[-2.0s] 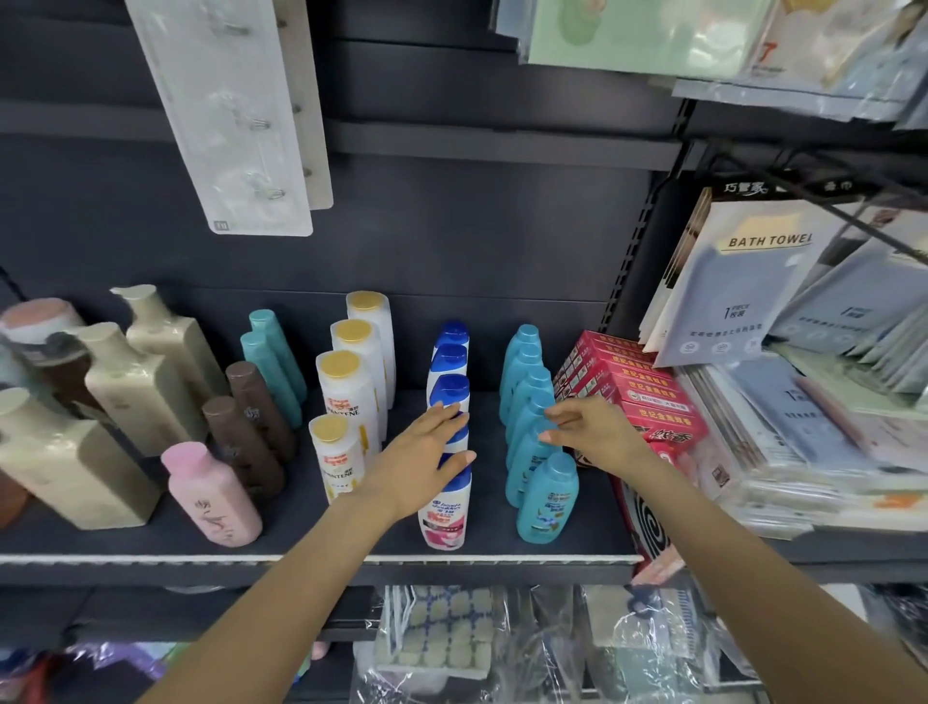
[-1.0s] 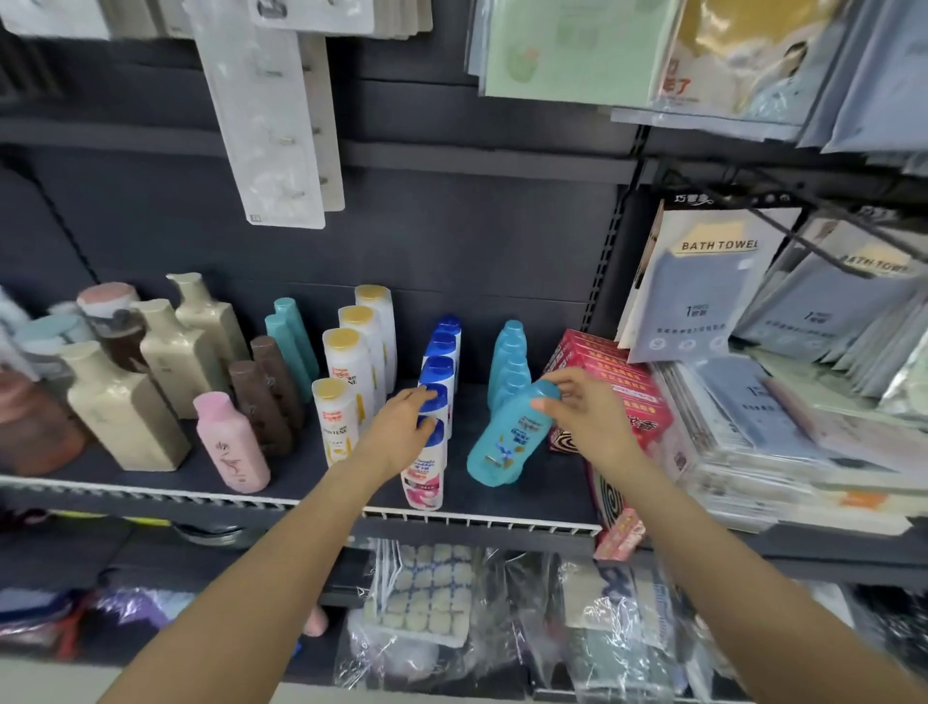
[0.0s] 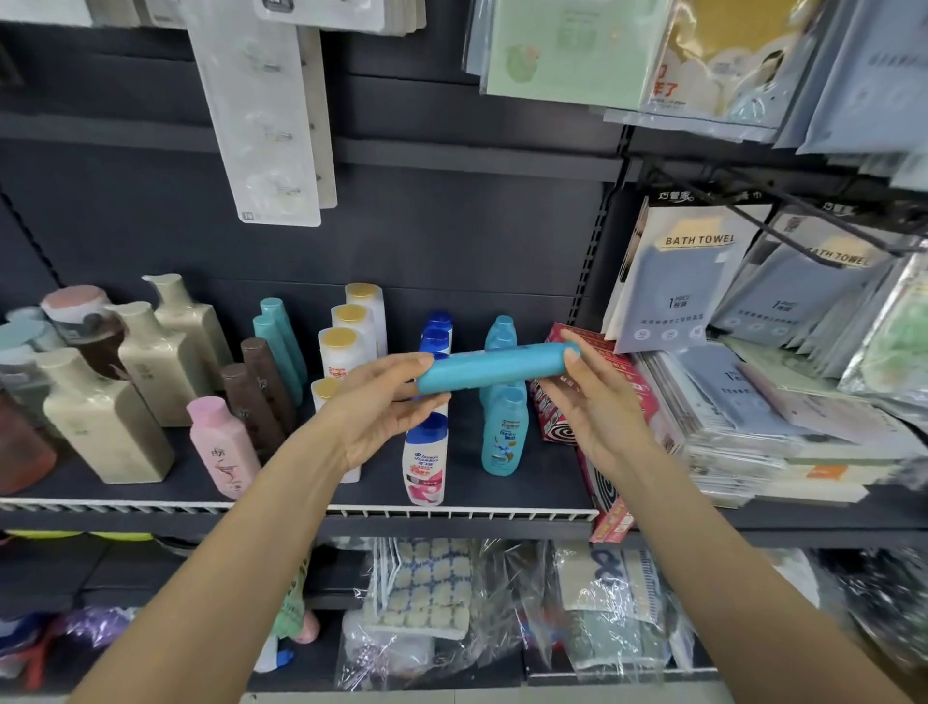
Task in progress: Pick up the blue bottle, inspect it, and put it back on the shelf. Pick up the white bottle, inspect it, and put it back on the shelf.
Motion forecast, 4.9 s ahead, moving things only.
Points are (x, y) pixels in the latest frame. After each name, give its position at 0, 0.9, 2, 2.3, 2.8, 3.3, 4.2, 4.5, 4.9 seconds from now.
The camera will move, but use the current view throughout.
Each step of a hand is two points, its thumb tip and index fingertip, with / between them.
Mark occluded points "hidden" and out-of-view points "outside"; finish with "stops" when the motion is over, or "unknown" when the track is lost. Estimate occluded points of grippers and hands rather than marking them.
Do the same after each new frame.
light blue bottle: (496, 367) (501, 369) (518, 466) stops
white shampoo bottle with blue cap: (425, 462) (425, 462) (425, 462) (425, 462) (425, 462) (424, 462) (416, 382) (413, 365) (406, 370)
left hand: (432, 362)/(439, 358) (426, 370)/(445, 378) (427, 449)/(439, 412) (428, 453)/(439, 413) (414, 447)/(425, 407) (329, 425)/(337, 374) (353, 385)/(361, 376) (341, 356)/(350, 372) (333, 357)/(348, 382)
right hand: (565, 353)/(557, 332) (567, 360)/(558, 338) (513, 448)/(524, 433) (511, 450)/(526, 433) (508, 427)/(513, 395) (413, 435)/(420, 403) (457, 348)/(455, 340) (465, 345)/(453, 341) (443, 358)/(443, 341)

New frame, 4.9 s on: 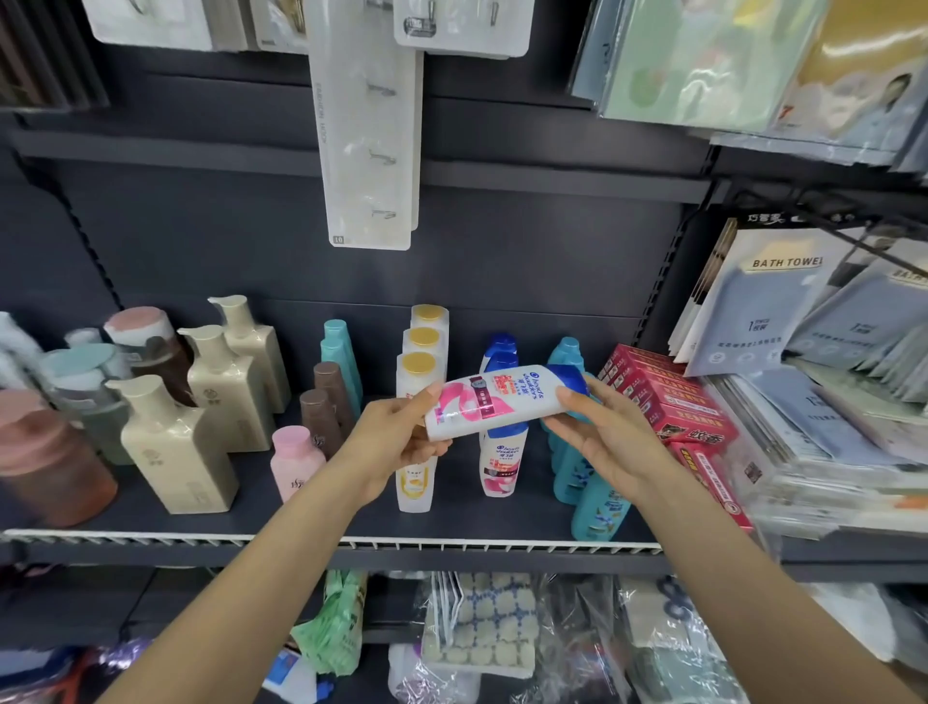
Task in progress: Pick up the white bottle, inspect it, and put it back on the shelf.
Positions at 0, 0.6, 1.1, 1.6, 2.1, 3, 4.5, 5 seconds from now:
white shampoo bottle with blue cap: (503, 399) (499, 392) (495, 400) (492, 384) (507, 402) (510, 486) stops
white shampoo bottle with blue cap: (502, 460) (502, 460) (502, 460) (502, 460) (502, 460) (502, 460) (506, 386) (521, 367)
left hand: (441, 388)/(448, 413) (459, 427)/(438, 370) (435, 435)/(442, 399) (432, 410)/(438, 397) (466, 433)/(468, 407) (422, 442)/(431, 406) (419, 418)/(429, 403) (455, 361)/(470, 386)
right hand: (555, 389)/(547, 371) (558, 363)/(548, 362) (561, 368)/(545, 344) (563, 376)/(547, 350) (562, 366)/(558, 363) (514, 465)/(518, 439) (525, 349)/(532, 334) (587, 332)/(577, 343)

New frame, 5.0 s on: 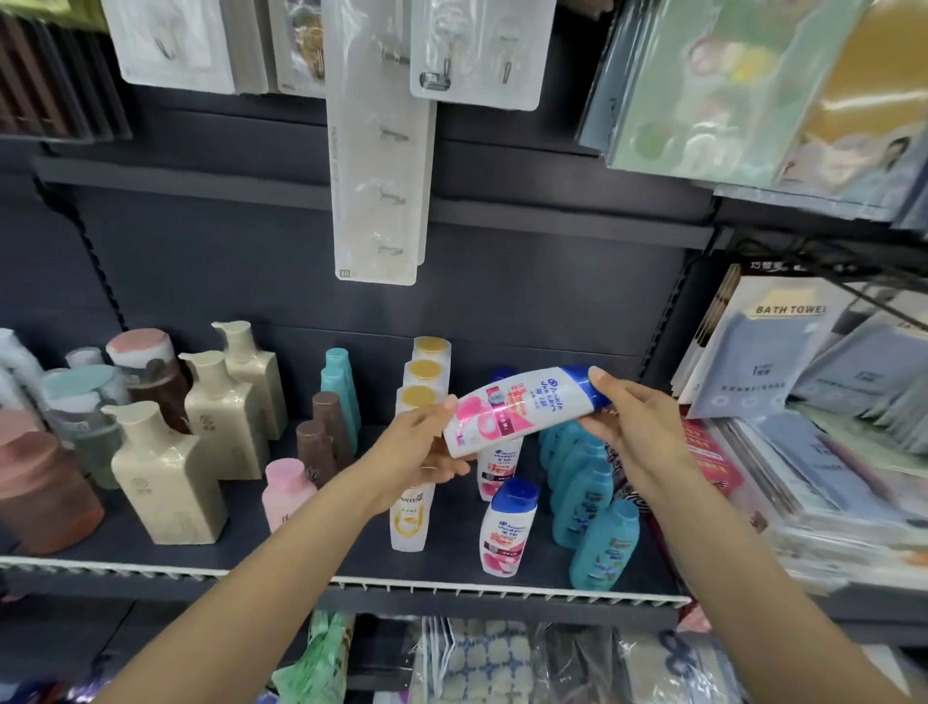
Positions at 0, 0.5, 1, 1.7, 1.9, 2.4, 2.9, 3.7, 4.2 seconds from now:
white shampoo bottle with blue cap: (522, 408) (515, 411) (505, 412) (507, 409) (514, 397) (531, 400) (508, 450) (503, 475) (507, 473)
left hand: (456, 400)/(469, 425) (457, 419)/(463, 388) (451, 441)/(441, 389) (446, 424)/(447, 409) (446, 415)/(463, 423) (461, 426)/(464, 414) (425, 453)/(429, 438) (425, 454)/(427, 440) (432, 419)/(431, 382)
right hand: (590, 375)/(580, 385) (578, 381)/(562, 390) (571, 406)/(567, 373) (583, 407)/(569, 369) (573, 393)/(565, 353) (554, 366)/(565, 350) (501, 440)/(516, 420) (497, 470)/(512, 451) (507, 425)/(507, 400)

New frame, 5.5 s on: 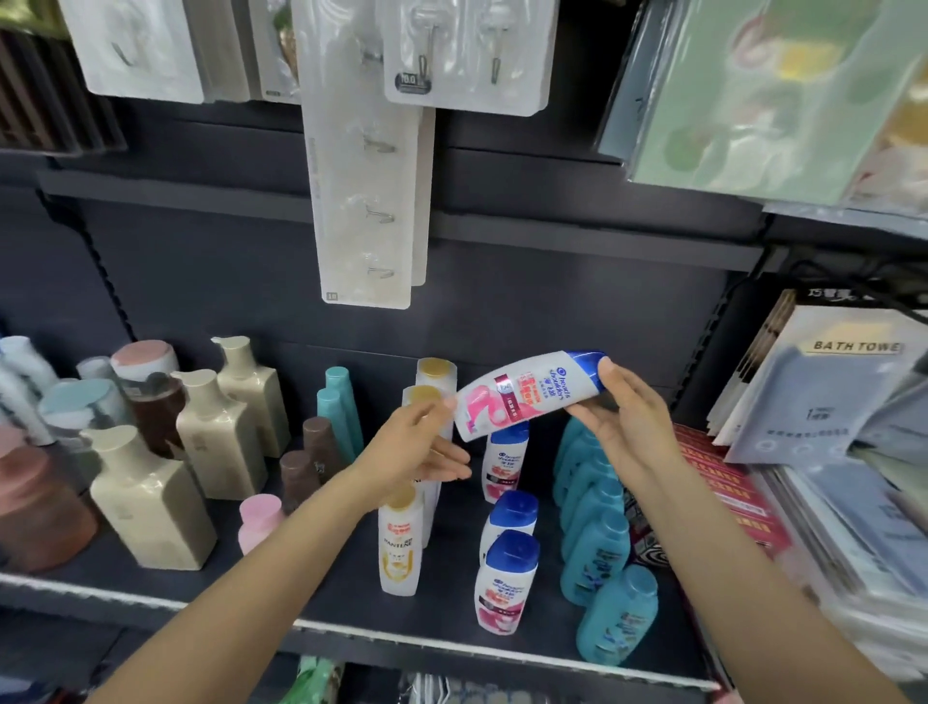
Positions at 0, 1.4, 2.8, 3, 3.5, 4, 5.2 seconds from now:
white shampoo bottle with blue cap: (528, 392) (513, 404) (529, 437) (515, 454) (508, 473) stops
white shampoo bottle with blue cap: (503, 462) (503, 462) (503, 462) (503, 462) (503, 462) (503, 462) (519, 397)
left hand: (455, 397)/(461, 409) (444, 431)/(440, 367) (420, 453)/(426, 427) (425, 449)/(429, 421) (433, 463)/(433, 409) (436, 461)/(434, 410) (430, 417)/(437, 390)
right hand: (599, 362)/(588, 365) (584, 414)/(579, 366) (530, 418)/(541, 395) (512, 451)/(523, 425) (509, 476)/(518, 453) (508, 475)/(516, 453) (522, 389)/(524, 370)

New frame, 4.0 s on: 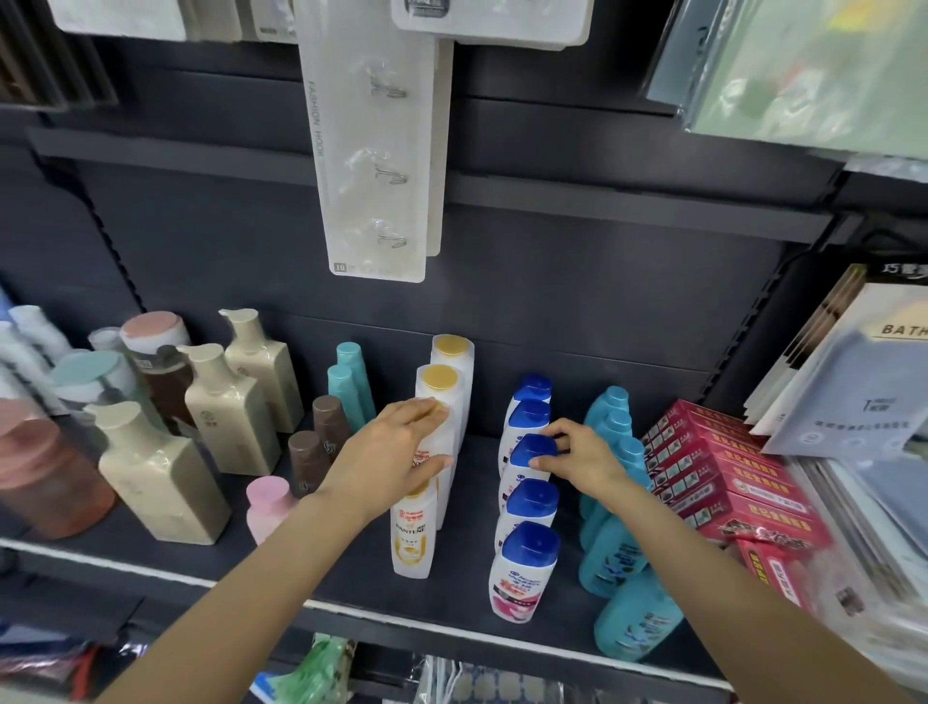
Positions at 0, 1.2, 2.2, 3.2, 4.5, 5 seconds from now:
white shampoo bottle with blue cap: (525, 421) (546, 383) (587, 356) (567, 358) (534, 410) (530, 422)
left hand: (451, 447)/(449, 393) (444, 399)/(452, 371) (492, 355)/(485, 332) (459, 339)/(471, 363) (461, 408)/(454, 373) (460, 407)/(455, 374)
right hand: (527, 462)/(536, 438) (545, 372)/(547, 351) (641, 333)/(633, 310) (631, 338)/(603, 315) (537, 404)/(537, 380) (535, 423)/(534, 400)

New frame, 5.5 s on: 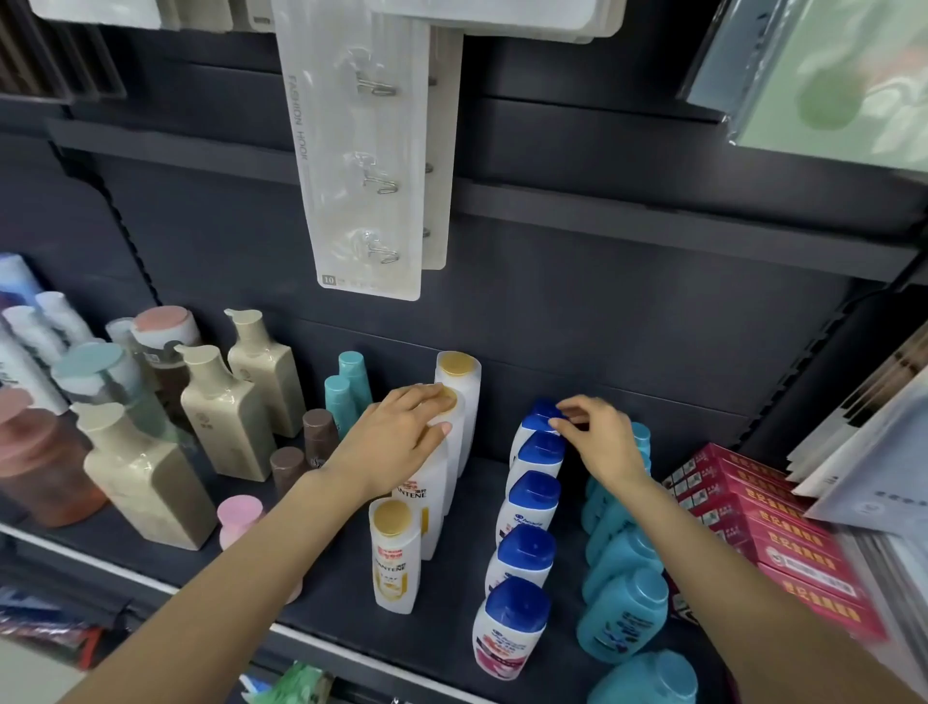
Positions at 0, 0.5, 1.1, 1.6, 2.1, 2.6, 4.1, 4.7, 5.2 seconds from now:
white shampoo bottle with blue cap: (536, 421) (538, 423) (549, 373) (567, 370) (542, 390) (537, 398) (569, 394) (545, 422) (540, 422)
left hand: (447, 421)/(455, 389) (444, 418)/(453, 388) (453, 406)/(463, 382) (512, 405)/(507, 394) (466, 404)/(471, 364) (446, 445)/(469, 385) (454, 409)/(463, 390) stops
right hand: (552, 420)/(556, 406) (541, 424)/(544, 404) (574, 347)/(580, 319) (662, 353)/(651, 339) (652, 385)/(632, 360) (629, 424)/(626, 362) (579, 372)/(589, 347) (547, 418)/(549, 398) (541, 419)/(546, 392)

